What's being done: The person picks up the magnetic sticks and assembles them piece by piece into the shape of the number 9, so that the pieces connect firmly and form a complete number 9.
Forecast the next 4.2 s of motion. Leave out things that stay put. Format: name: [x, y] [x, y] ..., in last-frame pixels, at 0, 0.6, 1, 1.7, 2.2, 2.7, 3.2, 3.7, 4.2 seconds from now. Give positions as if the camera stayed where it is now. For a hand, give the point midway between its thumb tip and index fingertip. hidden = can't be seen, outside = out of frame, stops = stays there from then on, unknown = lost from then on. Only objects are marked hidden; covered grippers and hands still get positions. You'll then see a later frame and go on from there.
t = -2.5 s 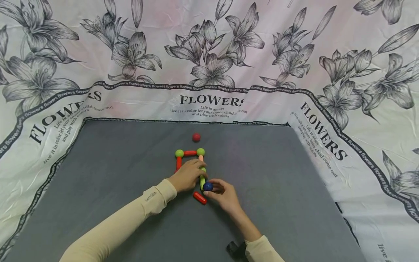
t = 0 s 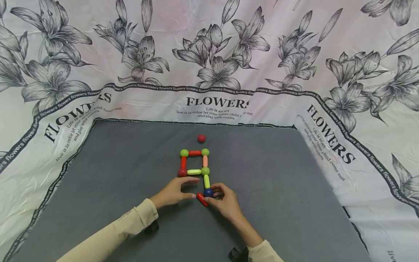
red magnetic stick: [202, 200] [202, 200] [203, 201] [201, 201] [194, 200] stops
left hand: [201, 187] [205, 195] [205, 196] [204, 198] [195, 196] stops

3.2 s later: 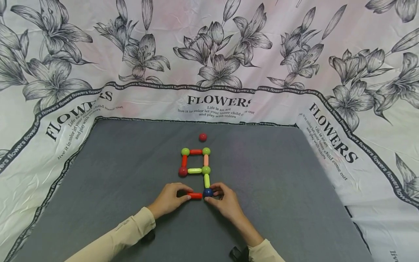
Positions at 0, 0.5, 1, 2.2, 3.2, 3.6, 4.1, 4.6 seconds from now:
left hand: [196, 193] [196, 194] [196, 193] [196, 193] [195, 192] [194, 172] [199, 146] [204, 138]
right hand: [211, 192] [210, 193] [210, 193] [210, 192] [207, 191] [202, 194] stops

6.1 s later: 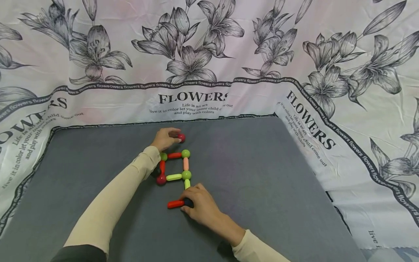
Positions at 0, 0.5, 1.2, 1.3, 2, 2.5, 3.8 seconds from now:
red magnetic ball: [181, 138] [183, 138] [181, 140] [181, 140] [166, 158] [154, 188] [161, 204]
left hand: [184, 136] [188, 137] [187, 139] [186, 139] [172, 156] [160, 184] [169, 200]

